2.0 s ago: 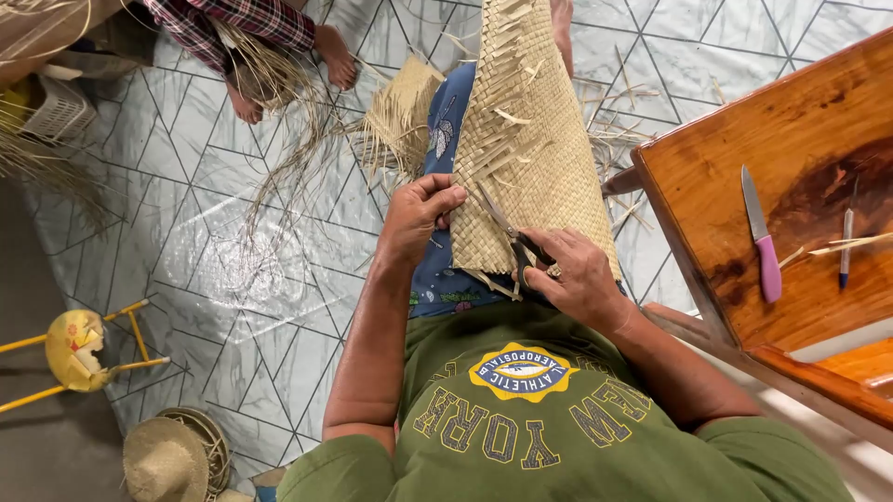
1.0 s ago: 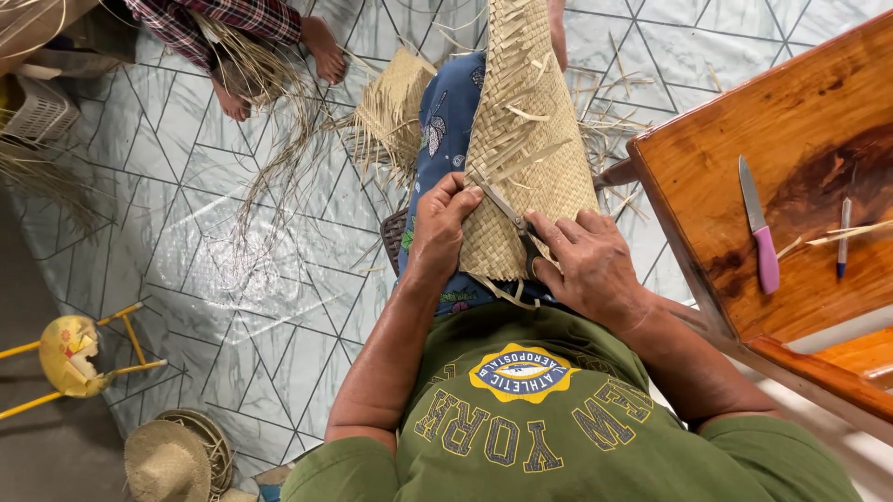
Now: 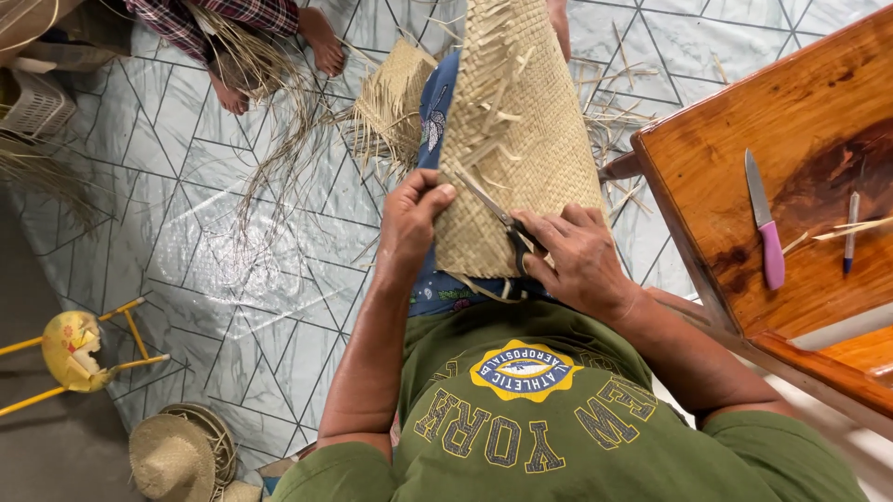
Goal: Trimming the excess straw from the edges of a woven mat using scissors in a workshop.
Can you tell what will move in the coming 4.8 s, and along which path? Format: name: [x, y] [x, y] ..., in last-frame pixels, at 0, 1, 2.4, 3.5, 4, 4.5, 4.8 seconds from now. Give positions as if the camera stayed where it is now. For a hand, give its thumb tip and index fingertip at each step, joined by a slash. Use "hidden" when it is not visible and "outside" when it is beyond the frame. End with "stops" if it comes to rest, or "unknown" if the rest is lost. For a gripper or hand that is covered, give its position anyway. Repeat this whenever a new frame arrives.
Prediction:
woven straw mat: [516, 146] [515, 141] [524, 142] [528, 132] [535, 141] [544, 146] [542, 148]
black-handled scissors: [508, 223] [520, 225] [515, 218] [535, 216] [551, 221] [558, 211] [552, 210]
left hand: [450, 193]/[452, 188] [448, 175]/[450, 175] [475, 176]/[474, 182] [468, 163]/[470, 168] [484, 162]/[487, 166] [503, 167]/[503, 174] [505, 170]/[502, 177]
right hand: [519, 252]/[512, 211] [532, 254]/[529, 212] [524, 247]/[521, 204] [544, 249]/[541, 198] [565, 254]/[562, 209] [571, 235]/[573, 195] [568, 237]/[563, 189]

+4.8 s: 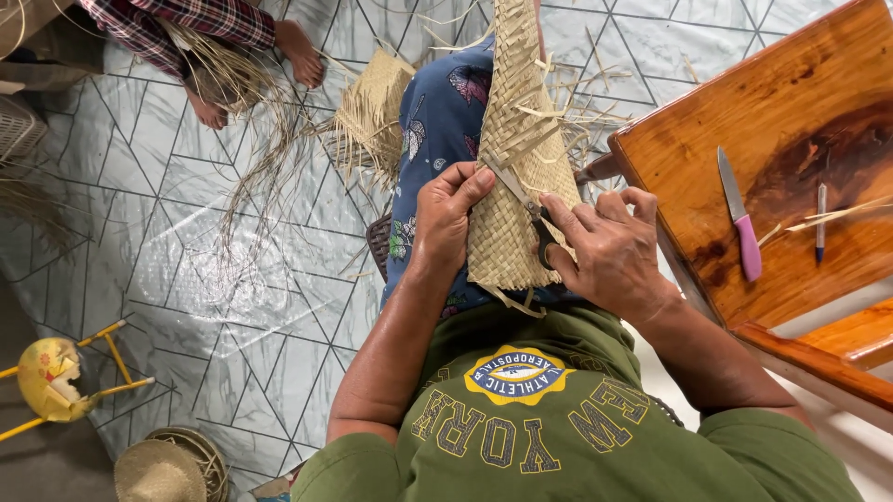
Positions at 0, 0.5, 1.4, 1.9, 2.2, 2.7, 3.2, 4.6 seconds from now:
woven straw mat: [522, 151] [517, 151] [512, 156] [520, 158] [517, 158] [512, 152] [495, 140] [516, 154]
black-handled scissors: [534, 212] [528, 224] [527, 228] [524, 217] [517, 213] [499, 250] [549, 233] [530, 223]
left hand: [487, 173]/[485, 181] [469, 176]/[468, 178] [467, 178]/[465, 178] [484, 184]/[481, 182] [483, 183]/[481, 180] [441, 168]/[436, 160] [413, 138]/[422, 148] [468, 167]/[474, 178]
right hand: [552, 237]/[544, 191] [541, 251]/[537, 208] [538, 255]/[533, 209] [533, 244]/[530, 201] [528, 237]/[531, 199] [507, 271]/[503, 229] [530, 271]/[545, 216] [544, 253]/[540, 209]

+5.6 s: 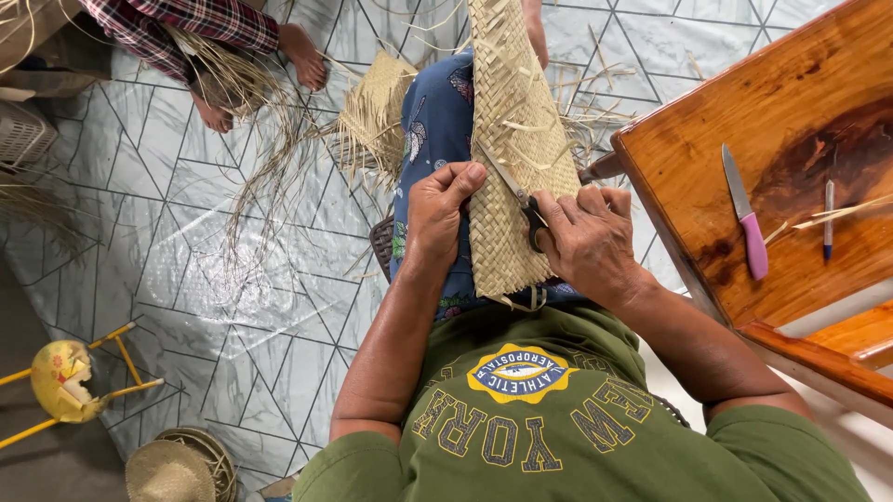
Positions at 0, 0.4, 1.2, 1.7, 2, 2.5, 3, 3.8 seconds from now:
woven straw mat: [516, 153] [500, 150] [488, 151] [486, 144] [485, 144] [483, 141] [480, 146] [478, 148]
black-handled scissors: [525, 202] [520, 239] [525, 181] [505, 167] [517, 156] [496, 158] [485, 154] [471, 138]
left hand: [479, 170]/[480, 175] [435, 158]/[444, 166] [403, 161]/[411, 171] [403, 161]/[409, 170] [403, 159]/[408, 171] [407, 158]/[411, 168] [409, 161]/[411, 173] [400, 162]/[404, 164]
right hand: [535, 224]/[535, 188] [531, 271]/[532, 226] [537, 192]/[531, 164] [520, 176]/[511, 142] [527, 165]/[517, 129] [505, 165]/[494, 129] [500, 144]/[481, 117] [480, 108]/[466, 105]

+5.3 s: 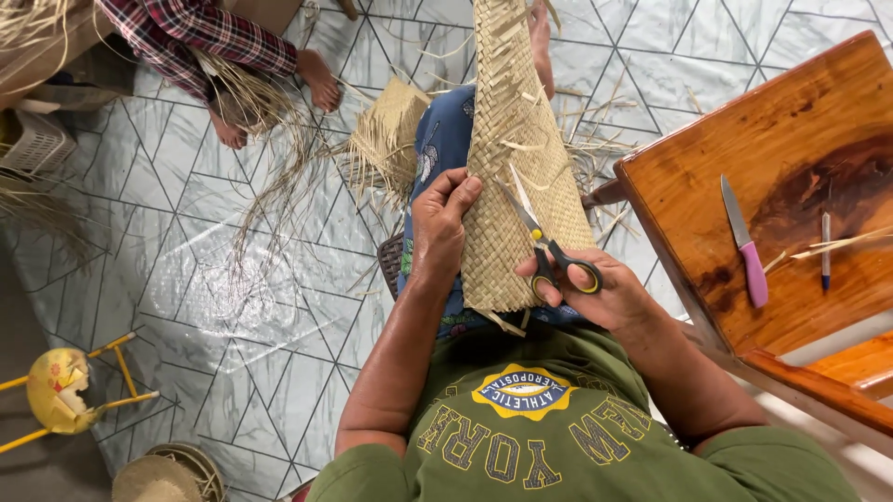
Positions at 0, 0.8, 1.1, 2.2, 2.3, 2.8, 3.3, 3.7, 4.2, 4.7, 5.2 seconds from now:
black-handled scissors: [537, 234] [534, 226] [532, 221] [492, 238] [499, 239] [543, 185] [543, 140] [545, 143] [541, 138] stops
left hand: [474, 180]/[478, 182] [491, 179]/[495, 185] [494, 180]/[500, 187] [461, 164]/[458, 169] [454, 159]/[460, 171] [457, 156]/[460, 166] [460, 156]/[464, 169] stops
right hand: [577, 268]/[528, 263] [543, 257]/[542, 218] [542, 245]/[540, 215] [503, 263]/[501, 227] [512, 265]/[508, 227] [564, 191]/[555, 165] [564, 138]/[552, 114] [565, 137]/[550, 115] [556, 120]/[545, 106] [553, 115]/[538, 108] [557, 123]/[546, 116]

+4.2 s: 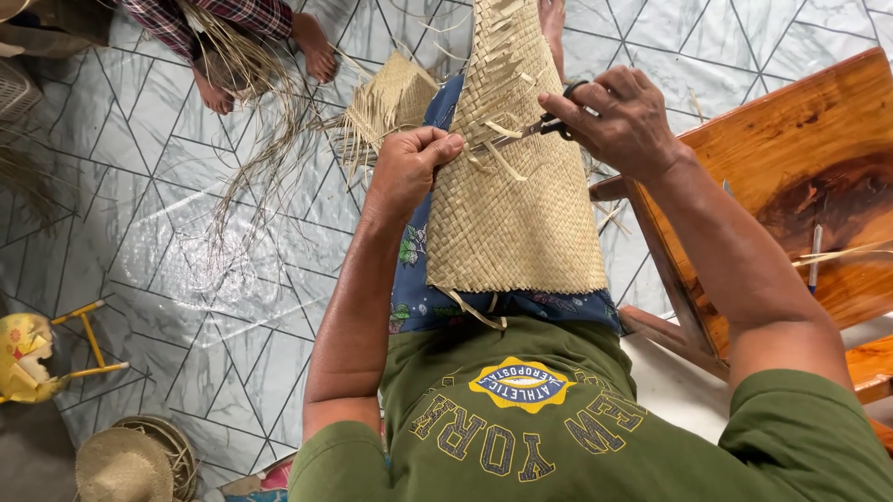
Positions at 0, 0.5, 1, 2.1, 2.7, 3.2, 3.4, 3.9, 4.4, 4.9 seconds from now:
woven straw mat: [513, 156] [512, 160] [515, 157] [518, 160] [514, 159] [512, 154] [525, 161] [553, 165] [555, 171] [490, 142]
black-handled scissors: [534, 128] [530, 123] [533, 128] [525, 144] [520, 136] [519, 224] [525, 224] [557, 225] [554, 214] [580, 217]
left hand: [458, 142]/[459, 155] [455, 145]/[454, 158] [456, 142]/[460, 155] [466, 146]/[474, 153] [449, 144]/[459, 146] [445, 146]/[450, 154] [470, 160]/[475, 173] [515, 157]/[521, 173] [529, 163]/[532, 181] [412, 150]/[422, 169]
right hand: [552, 110]/[541, 95] [549, 105]/[534, 97] [552, 114]/[542, 105] [530, 131]/[529, 111] [535, 108]/[527, 105] [527, 256]/[521, 224] [532, 264]/[528, 224] [561, 253]/[565, 216] [559, 237]/[563, 201] [561, 246]/[566, 207]

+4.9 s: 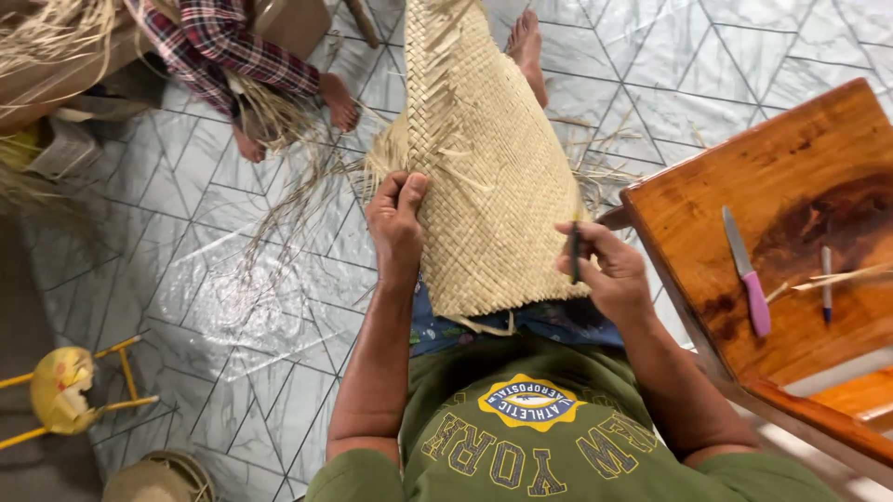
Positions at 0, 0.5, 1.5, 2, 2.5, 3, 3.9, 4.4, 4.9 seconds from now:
woven straw mat: [488, 167] [502, 191] [506, 193] [508, 197] [513, 189] [513, 182] [511, 180] [511, 188] [510, 193]
black-handled scissors: [575, 237] [581, 206] [504, 263] [519, 256] [525, 235] [521, 238] [502, 279] [517, 268] [512, 264]
left hand: [417, 175]/[426, 192] [395, 221]/[394, 228] [429, 235]/[421, 231] [421, 235]/[415, 226] [440, 265]/[426, 249] [432, 233]/[428, 246] [437, 196]/[433, 204] [455, 213]/[453, 214] [452, 214]/[452, 216]
right hand: [557, 264]/[561, 228] [561, 241]/[558, 223] [516, 310]/[504, 281] [505, 300]/[497, 264] [519, 278]/[507, 252] [517, 280]/[504, 255] [512, 321]/[501, 296] [529, 317]/[513, 288] [518, 295]/[512, 260]

